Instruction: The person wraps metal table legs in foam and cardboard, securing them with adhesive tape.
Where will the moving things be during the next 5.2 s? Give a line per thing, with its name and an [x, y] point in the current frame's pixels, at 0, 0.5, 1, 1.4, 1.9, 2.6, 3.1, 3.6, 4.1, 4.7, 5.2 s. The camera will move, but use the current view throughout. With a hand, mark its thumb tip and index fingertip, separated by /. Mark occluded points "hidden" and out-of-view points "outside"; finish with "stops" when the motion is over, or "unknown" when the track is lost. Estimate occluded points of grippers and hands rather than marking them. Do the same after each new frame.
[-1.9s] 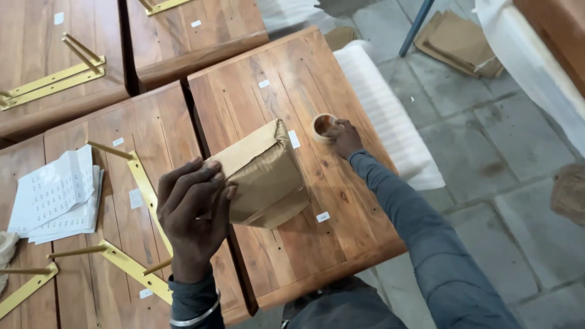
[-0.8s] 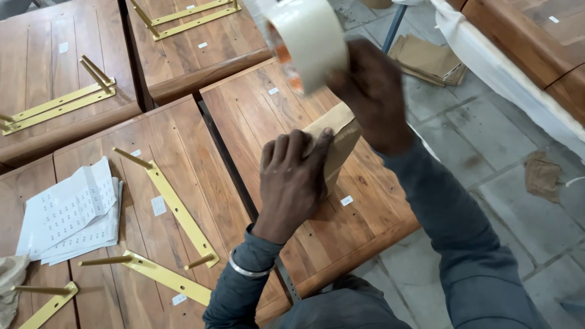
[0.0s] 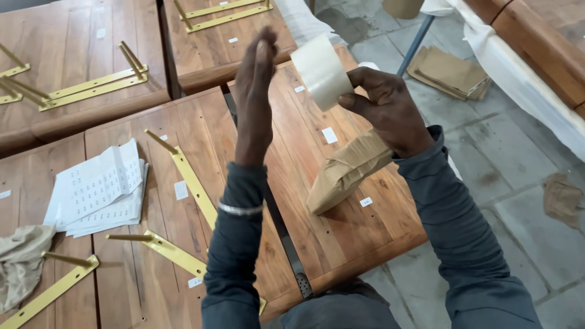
cardboard-wrapped package: [347, 174] [347, 174] [347, 174] [336, 174] [327, 176] [358, 144] [345, 152] [391, 186] [359, 243] [336, 265] [335, 263]
roll of clear tape: [322, 72] [333, 83] [358, 100] [346, 93] [337, 89] [365, 190] [357, 196] hidden hidden hidden hidden
left hand: [262, 53]/[257, 27] [311, 40]/[304, 52] [310, 127]/[311, 136] [320, 160]/[320, 147] [296, 163]/[301, 150] [342, 145]/[336, 131] [365, 112]/[324, 104] [384, 220]/[372, 165] [362, 294]/[388, 275] [333, 195]/[320, 210] [328, 200]/[315, 203]
right hand: [339, 102]/[335, 94] [350, 85]/[331, 88] [387, 112]/[355, 104] [363, 92]/[341, 97] [351, 83]/[330, 92] [378, 188]/[373, 201] [366, 215]/[373, 207] [353, 210]/[345, 209] [376, 163]/[354, 162] [389, 175]/[371, 171] [384, 178]/[367, 173]

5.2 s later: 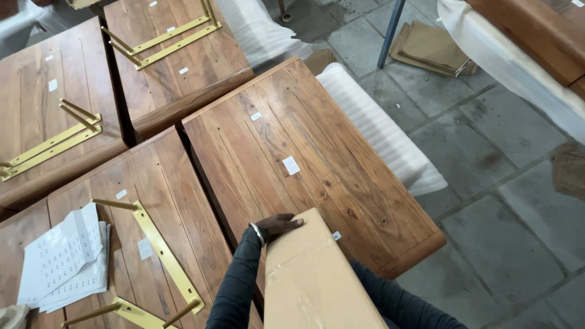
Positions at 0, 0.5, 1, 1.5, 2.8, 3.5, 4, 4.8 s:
cardboard-wrapped package: [315, 283] [285, 229] [275, 196] [282, 200] [282, 225] [241, 274] [246, 210] [246, 210]
roll of clear tape: hidden hidden hidden [236, 157] [246, 132] [226, 240] [250, 189] [334, 243]
left hand: [302, 219]/[293, 219] [250, 134]/[224, 130] [279, 200]/[231, 154] [293, 208]/[261, 172] [279, 216]/[258, 180] [236, 197]/[218, 187] [227, 178]/[209, 134] [185, 200]/[171, 191]
right hand: [354, 195]/[337, 189] [275, 147]/[264, 142] [275, 163]/[263, 156] [278, 164]/[267, 163] [230, 116]/[225, 94] [207, 223]/[213, 206] [249, 198]/[248, 194] [329, 249]/[330, 247]

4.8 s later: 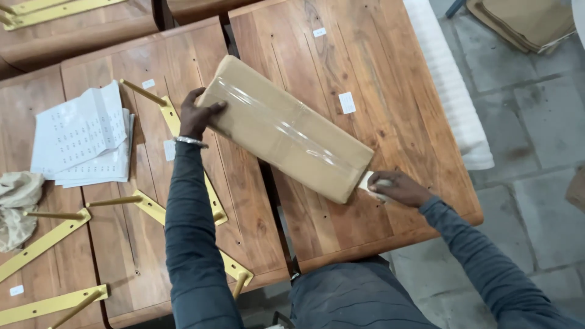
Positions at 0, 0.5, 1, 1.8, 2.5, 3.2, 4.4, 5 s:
cardboard-wrapped package: [288, 130] [299, 147] [293, 140] [293, 140] [293, 140] [312, 134] [385, 121] [375, 160]
roll of clear tape: [375, 186] [383, 195] [387, 192] [388, 190] [412, 181] [440, 189] [462, 139] [313, 280]
left hand: [224, 104]/[207, 90] [245, 104]/[226, 85] [371, 209]/[363, 163] [379, 171]/[374, 168] [372, 169]/[372, 167] [385, 176]/[384, 142] [376, 163]/[354, 148] [316, 274]/[310, 255]
right hand: [369, 190]/[369, 189] [363, 190]/[368, 188] [369, 185]/[375, 181] [376, 178]/[375, 174] [389, 186]/[385, 181] [434, 180]/[434, 180] [448, 143]/[455, 132] [315, 293]/[310, 290]

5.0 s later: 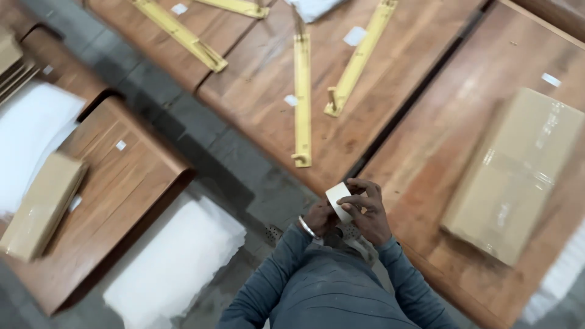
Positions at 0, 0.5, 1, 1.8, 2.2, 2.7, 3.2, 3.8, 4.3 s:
roll of clear tape: [341, 202] [238, 191] [186, 186] outside outside [217, 90] [242, 115] [169, 123] [167, 168]
white foam sheet: [32, 137] [32, 137] [32, 137] [32, 137] [32, 137] [32, 137] [32, 137] [85, 144] [65, 196]
corrugated cardboard sheet: hidden hidden hidden hidden hidden [47, 26] [114, 82] [68, 98] [16, 58]
stack of corrugated cardboard sheets: hidden hidden hidden outside outside outside [87, 20] [55, 81] [36, 70]
left hand: [342, 204]/[350, 192] [245, 190]/[234, 172] [171, 157]/[169, 150] outside outside [182, 67]/[179, 76] [213, 126]/[225, 122] [130, 133]/[127, 139] [138, 173]/[141, 175]
right hand: [341, 207]/[340, 202] [242, 180]/[246, 159] [179, 175]/[184, 163] [146, 62]/[146, 67] [146, 28]/[147, 35] [150, 36]/[152, 41] [171, 54]/[184, 70] [140, 79]/[147, 86] [97, 79]/[85, 70]

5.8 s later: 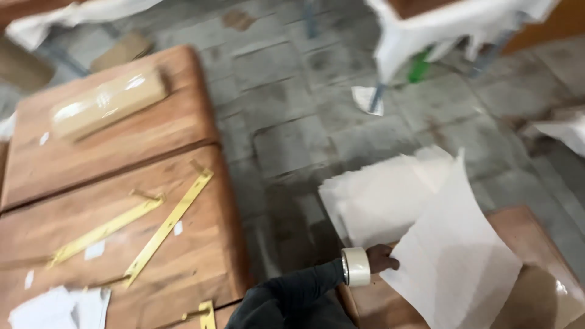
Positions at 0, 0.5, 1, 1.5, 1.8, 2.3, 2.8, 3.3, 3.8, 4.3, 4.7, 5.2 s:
roll of clear tape: [356, 267] [399, 248] [361, 249] [323, 207] [299, 188] [281, 161] [272, 160] [267, 165] [259, 170] [266, 170] [262, 168] [257, 153]
white foam sheet: [452, 256] [504, 231] [416, 300] [232, 261] [208, 232] [199, 183] [163, 160] [127, 134] [115, 158] [137, 133] [152, 132] [175, 145]
corrugated cardboard sheet: hidden hidden [459, 133] [267, 109] [236, 123] [205, 94] [188, 90] [180, 84] [169, 96] [192, 110] [193, 105] [190, 95]
gold metal table leg: [105, 230] [105, 230] [105, 230] [105, 230] [105, 230] [105, 230] [114, 273] [56, 307] [41, 305] stops
gold metal table leg: [168, 227] [168, 227] [168, 227] [168, 227] [168, 227] [168, 227] [168, 227] [168, 227] [168, 227] [194, 270] [192, 262] [194, 244]
left hand: [397, 264]/[396, 263] [427, 213]/[423, 212] [376, 203]/[366, 198] [336, 159]/[310, 144] [296, 144]/[290, 140] [272, 123]/[267, 121] [261, 121]/[254, 116] [254, 129]/[246, 123] [245, 132]/[244, 129] [251, 132]/[247, 129] [254, 127]/[252, 127] [243, 122]/[237, 121]

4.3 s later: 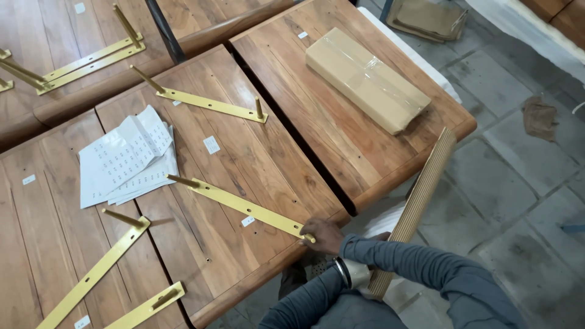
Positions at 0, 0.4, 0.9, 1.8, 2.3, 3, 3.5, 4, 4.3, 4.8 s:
roll of clear tape: [356, 272] [358, 264] [376, 258] [343, 266] [340, 262] [274, 283] [244, 297] [219, 295] [160, 259] [192, 249]
white foam sheet: [386, 222] [389, 220] [393, 226] [395, 290] [394, 206] [346, 235] [326, 243] [300, 251] [266, 222] [251, 154]
corrugated cardboard sheet: [420, 196] [427, 196] [441, 195] [422, 202] [445, 157] [301, 62] [247, 146] [217, 148] [199, 140] [199, 140]
gold metal table leg: [249, 209] [256, 205] [273, 207] [284, 216] stops
left hand: [402, 254]/[405, 247] [408, 257]/[408, 251] [414, 244]/[413, 231] [393, 245]/[390, 228] [408, 240]/[406, 219] [317, 240]/[316, 229] [292, 258]/[297, 249] [272, 253]/[275, 241] [214, 195]/[214, 183] [223, 192]/[223, 188]
right hand: [303, 242]/[303, 232] [319, 232]/[315, 228] [345, 191]/[340, 192] [382, 169]/[379, 145] [419, 162]/[441, 142] [280, 116]/[263, 109] [273, 206]/[259, 205] [269, 212]/[261, 205] [309, 205]/[285, 180] [229, 76]/[234, 72]

